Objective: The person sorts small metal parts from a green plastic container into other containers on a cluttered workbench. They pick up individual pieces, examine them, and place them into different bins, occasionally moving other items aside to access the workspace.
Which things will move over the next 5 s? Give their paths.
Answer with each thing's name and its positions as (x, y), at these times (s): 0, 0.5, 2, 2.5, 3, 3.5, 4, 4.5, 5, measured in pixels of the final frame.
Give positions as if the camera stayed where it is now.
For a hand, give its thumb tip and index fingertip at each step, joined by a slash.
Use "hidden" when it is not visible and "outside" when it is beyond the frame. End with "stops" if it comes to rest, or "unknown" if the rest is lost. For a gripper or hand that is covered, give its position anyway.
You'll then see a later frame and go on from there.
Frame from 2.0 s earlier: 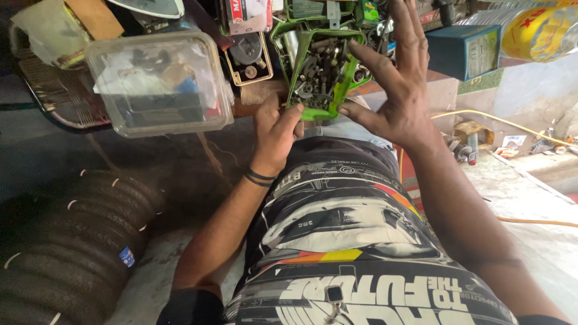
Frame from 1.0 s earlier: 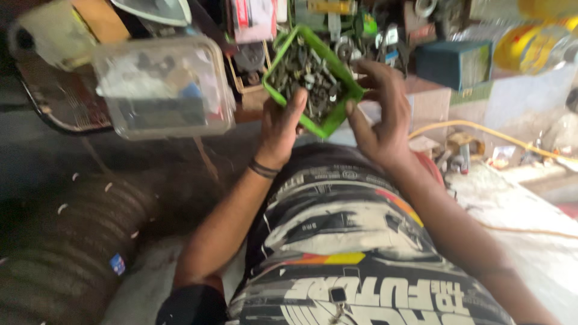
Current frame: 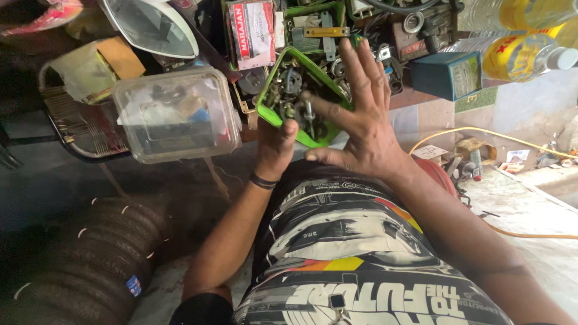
green plastic container of bolts and washers: (303, 97) (305, 96) (315, 107) (315, 109) (318, 108) (311, 103) (309, 105) (310, 108) (309, 110)
left hand: (292, 127)/(294, 100) (292, 114)/(293, 124) (300, 122)/(298, 133) (306, 126)/(301, 133) (309, 129)/(308, 130) (299, 127)/(301, 116) (296, 123)/(293, 135) (296, 127)/(294, 136) (291, 123)/(286, 139)
right hand: (310, 155)/(308, 101) (327, 149)/(333, 95) (317, 151)/(316, 90) (324, 160)/(329, 95) (326, 156)/(335, 93) (330, 157)/(335, 94) (332, 159)/(334, 109) (313, 181)/(309, 139) (338, 150)/(337, 95)

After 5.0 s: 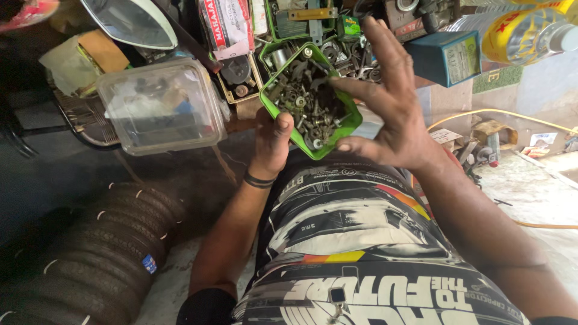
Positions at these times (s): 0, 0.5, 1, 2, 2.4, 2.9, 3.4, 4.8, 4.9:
green plastic container of bolts and washers: (310, 100) (307, 96) (306, 94) (310, 96) (311, 97) (313, 104) (314, 107) (325, 108) (327, 109)
left hand: (289, 115)/(288, 130) (296, 110)/(297, 120) (281, 117)/(289, 130) (303, 123)/(313, 99) (304, 109)/(305, 105) (298, 125)/(308, 105) (295, 125)/(301, 118) (307, 110)/(319, 101) (308, 117)/(321, 101)
right hand: (335, 144)/(334, 84) (321, 129)/(330, 84) (338, 123)/(348, 80) (339, 135)/(338, 83) (337, 132)/(336, 85) (339, 141)/(338, 92) (338, 141)/(343, 84) (324, 172)/(325, 125) (331, 154)/(324, 100)

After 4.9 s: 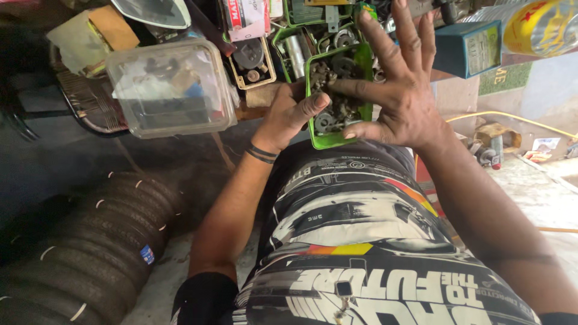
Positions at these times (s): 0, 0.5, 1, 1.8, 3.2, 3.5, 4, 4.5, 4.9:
green plastic container of bolts and washers: (339, 96) (337, 90) (334, 89) (332, 94) (377, 47) (376, 47) (362, 49) (366, 49) (376, 42)
silver metal cylinder with dark end: (295, 56) (295, 56) (295, 56) (295, 56) (303, 58) (305, 57) (282, 46) (318, 7) (326, 1)
left hand: (321, 101)/(332, 89) (323, 89)/(322, 100) (320, 87)/(322, 99) (322, 100)/(325, 98) (322, 77)/(302, 82) (316, 67)/(306, 82) (286, 62)/(279, 78) (320, 16)/(322, 24) (289, 88)/(290, 94)
right hand: (343, 138)/(337, 86) (363, 125)/(362, 88) (325, 157)/(324, 98) (376, 121)/(372, 78) (397, 55)/(404, 45) (405, 45)/(417, 29) (394, 47)/(405, 30) (399, 42)/(405, 27) (313, 106)/(304, 81)

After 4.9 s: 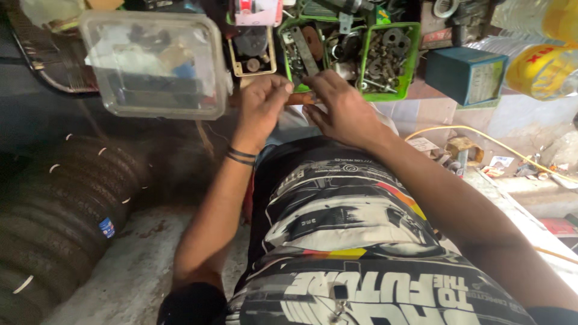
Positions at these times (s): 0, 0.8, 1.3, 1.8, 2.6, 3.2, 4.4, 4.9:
flat metal strip with holes: (305, 52) (312, 48) (322, 54) (325, 54) (345, 90) (325, 56) (319, 58) (314, 50)
left hand: (289, 85)/(289, 93) (273, 94)/(285, 106) (302, 115)/(305, 99) (305, 100)/(313, 94) (295, 87)/(304, 105) (306, 99)/(301, 110) (313, 104)/(314, 105) (317, 122)/(309, 123)
right hand: (311, 109)/(307, 82) (307, 60)/(313, 55) (320, 96)/(322, 95) (325, 88)/(332, 83) (344, 99)/(348, 88) (339, 82)/(336, 71) (316, 101)/(325, 102) (318, 69)/(329, 70)

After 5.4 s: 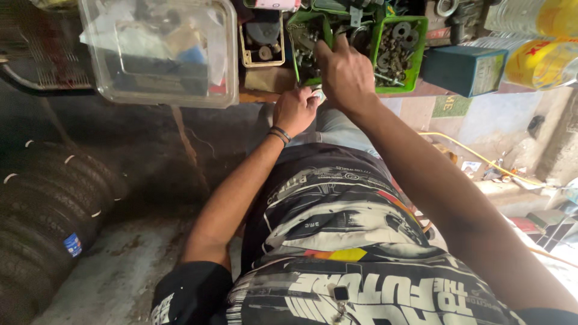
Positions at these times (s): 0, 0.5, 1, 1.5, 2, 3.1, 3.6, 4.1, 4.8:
flat metal strip with holes: (327, 36) (323, 63) hidden hidden hidden (327, 82) (321, 64) (309, 41) (325, 50)
left hand: (317, 97)/(311, 98) (315, 100)/(309, 99) (319, 103)/(312, 102) (316, 105)/(310, 105) (312, 108)/(303, 111) (307, 116)/(297, 117) (304, 121)/(294, 123) (299, 120)/(289, 121) (285, 104)/(274, 105)
right hand: (322, 57)/(322, 55) (340, 74)/(341, 69) (343, 62)/(344, 60) (349, 55)/(348, 56) (354, 36)/(351, 28) (340, 113)/(337, 86) (339, 95)/(328, 73) (317, 65)/(314, 47) (341, 68)/(334, 51)

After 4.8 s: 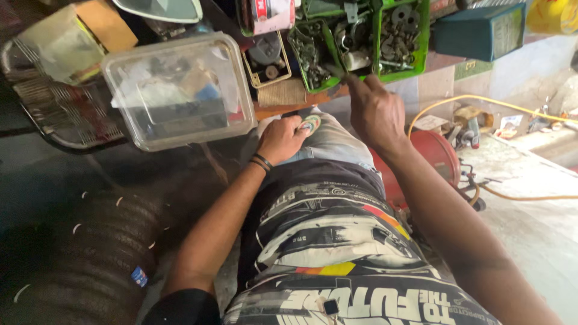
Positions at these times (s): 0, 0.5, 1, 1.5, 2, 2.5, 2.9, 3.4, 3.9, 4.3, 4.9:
green plastic container of bolts and washers: (400, 36) (400, 36) (400, 36) (400, 36) (390, 41) (317, 90) (309, 72) (308, 61) (290, 65) stops
flat metal strip with holes: (336, 71) (340, 66) (334, 60) (314, 48) (321, 98) stops
left hand: (308, 130)/(298, 132) (304, 127)/(293, 130) (305, 127)/(294, 131) (306, 124)/(294, 128) (305, 89)/(306, 99) (264, 124)/(266, 136) (286, 116)/(289, 122) (308, 126)/(305, 130) (317, 123)/(314, 127) (322, 126)/(320, 129) (318, 122)/(315, 124)
right hand: (357, 91)/(345, 77) (360, 88)/(350, 71) (348, 81)/(337, 58) (343, 85)/(341, 56) (362, 75)/(420, 29) (327, 115)/(353, 69) (314, 119)/(333, 69) (324, 94)/(353, 47) (379, 80)/(388, 66) (353, 62)/(352, 43) (354, 62)/(361, 44)

